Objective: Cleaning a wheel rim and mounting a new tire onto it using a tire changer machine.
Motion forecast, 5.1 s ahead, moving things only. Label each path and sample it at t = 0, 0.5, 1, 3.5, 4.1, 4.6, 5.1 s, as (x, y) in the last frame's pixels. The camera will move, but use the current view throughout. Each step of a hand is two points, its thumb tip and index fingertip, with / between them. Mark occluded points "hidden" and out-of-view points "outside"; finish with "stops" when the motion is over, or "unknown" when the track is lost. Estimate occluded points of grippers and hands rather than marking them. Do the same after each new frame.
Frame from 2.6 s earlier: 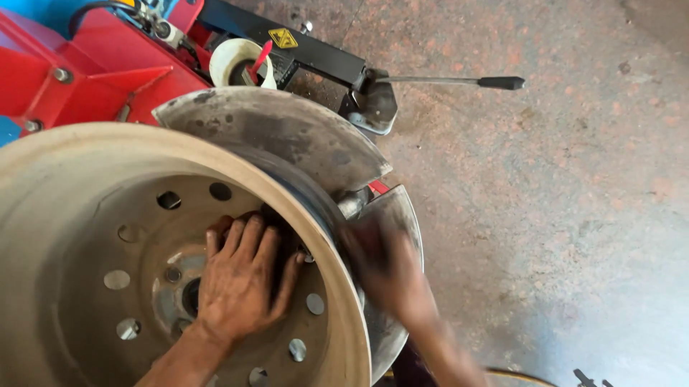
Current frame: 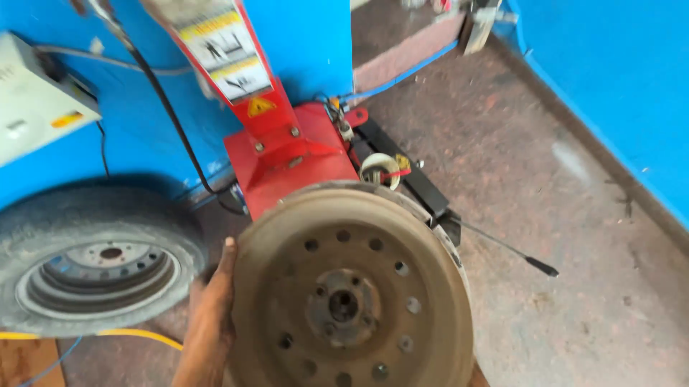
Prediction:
steel wheel rim: (344, 301) (359, 365) (361, 369) hidden hidden (404, 328) (386, 354)
red-handled paintbrush: (392, 175) (392, 175) (392, 175) (404, 180) (428, 173) (590, 213) outside

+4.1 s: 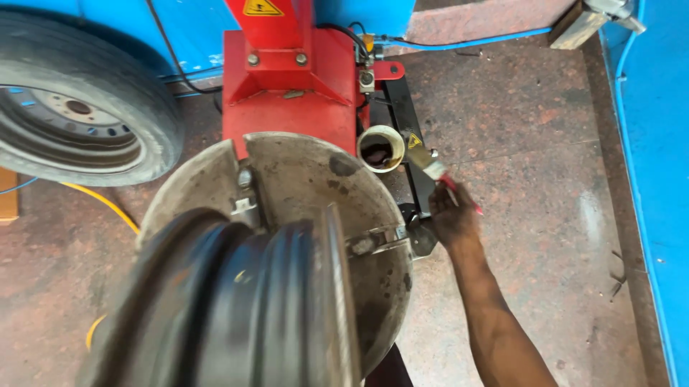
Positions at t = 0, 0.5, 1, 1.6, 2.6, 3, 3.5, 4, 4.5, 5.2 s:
steel wheel rim: hidden (330, 334) outside outside outside (180, 356) (189, 345) (193, 373) (237, 386) outside
red-handled paintbrush: (441, 177) outside outside outside outside outside outside outside (170, 139) outside
right hand: (463, 185)/(454, 184) outside outside outside outside outside outside outside (153, 197)/(181, 156) outside

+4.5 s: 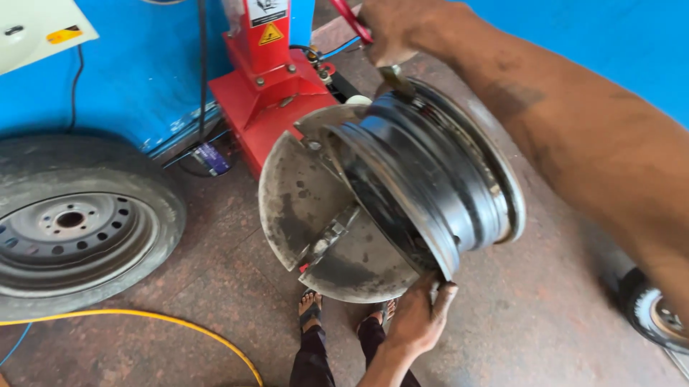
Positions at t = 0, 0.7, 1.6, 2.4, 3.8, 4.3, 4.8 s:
steel wheel rim: (425, 177) (410, 173) (410, 166) (414, 170) (420, 168) (412, 170) (422, 170)
red-handled paintbrush: (368, 38) (514, 198) (502, 248) (493, 280) (501, 248) (505, 251) (497, 238)
left hand: (449, 284)/(443, 269) (412, 232)/(438, 265) (428, 270)/(431, 263) (425, 277)/(413, 259) (376, 181)/(373, 203) (423, 273)/(424, 271) (387, 193)/(382, 194)
right hand: (382, 56)/(377, 42) (519, 205)/(508, 184) (504, 255)/(512, 227) (493, 283)/(502, 259) (501, 260)/(511, 234) (505, 261)/(515, 236) (497, 248)/(509, 227)

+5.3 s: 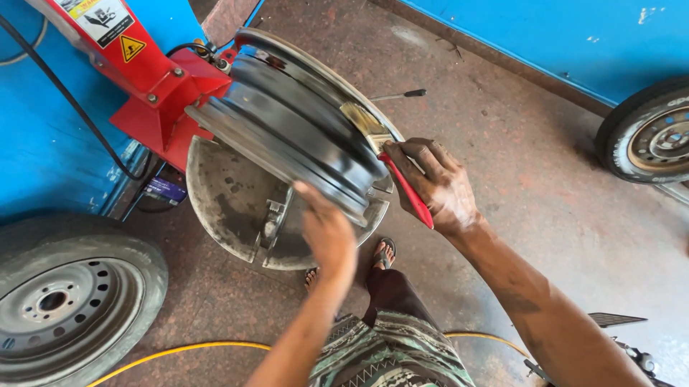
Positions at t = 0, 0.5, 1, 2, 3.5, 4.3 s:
steel wheel rim: (299, 124) (305, 126) (313, 152) (324, 133) (321, 149) (326, 143)
red-handled paintbrush: (388, 163) (425, 189) (300, 86) (407, 160) (278, 108) (331, 96)
left hand: (302, 189)/(333, 220) (196, 125)/(227, 124) (309, 204)/(314, 211) (352, 230)/(349, 208) (326, 244)/(336, 198) (336, 242)/(334, 214)
right hand: (398, 173)/(389, 146) (431, 194)/(425, 178) (295, 96)/(288, 78) (407, 178)/(390, 175) (276, 127)/(255, 111) (325, 120)/(304, 102)

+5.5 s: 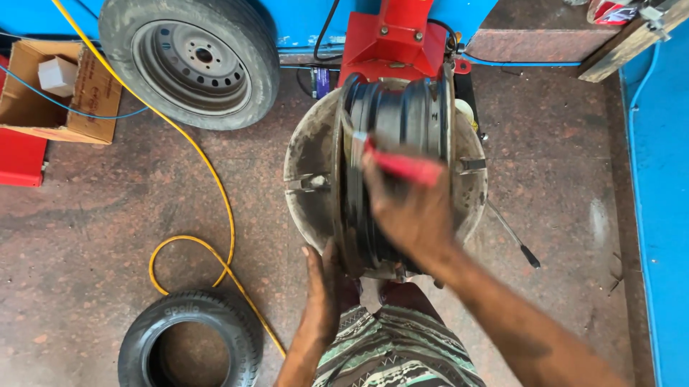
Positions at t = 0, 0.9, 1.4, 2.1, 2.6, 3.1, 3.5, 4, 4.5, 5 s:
steel wheel rim: (395, 172) (381, 184) (410, 177) (393, 182) (410, 174) (406, 178) (409, 167) (403, 178) (403, 173) (402, 179)
red-handled paintbrush: (388, 159) (372, 58) (390, 284) (409, 114) (401, 285) (411, 71) (374, 278) (421, 124) (395, 297) (411, 115)
left hand: (306, 251)/(346, 234) (288, 249)/(348, 235) (276, 189)/(351, 182) (317, 265)/(355, 255) (274, 170)/(353, 175) (291, 221)/(355, 204) (285, 237)/(355, 246) (312, 237)/(365, 231) (268, 176)/(357, 178) (292, 243)/(347, 243)
right hand: (373, 160)/(375, 140) (352, 70)/(357, 68) (380, 283)/(380, 253) (384, 125)/(389, 107) (385, 280)/(385, 252) (390, 89)/(395, 94) (364, 273)/(368, 243) (391, 134)/(402, 113) (380, 293)/(376, 273) (377, 129)/(404, 106)

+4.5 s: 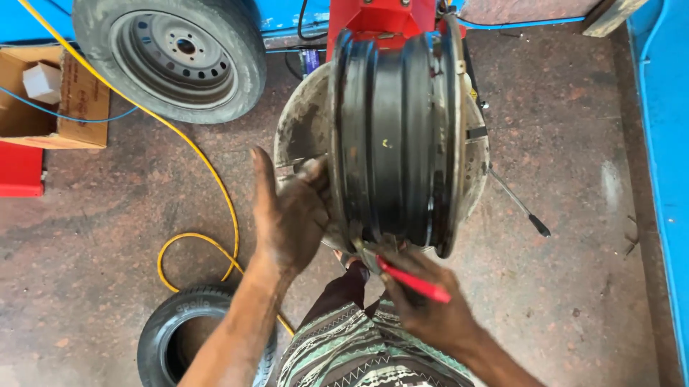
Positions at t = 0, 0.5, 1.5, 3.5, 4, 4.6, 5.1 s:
steel wheel rim: (398, 140) (401, 150) (398, 135) (359, 141) (392, 161) (395, 132) (401, 132)
red-handled paintbrush: (398, 274) (399, 76) (394, 180) (465, 84) stops
left hand: (249, 155)/(350, 152) (288, 227)/(349, 224) (287, 189)/(366, 197) unknown
right hand: (384, 271)/(378, 251) (365, 93)/(393, 63) (374, 185)/(375, 155) (441, 198)/(427, 180) unknown

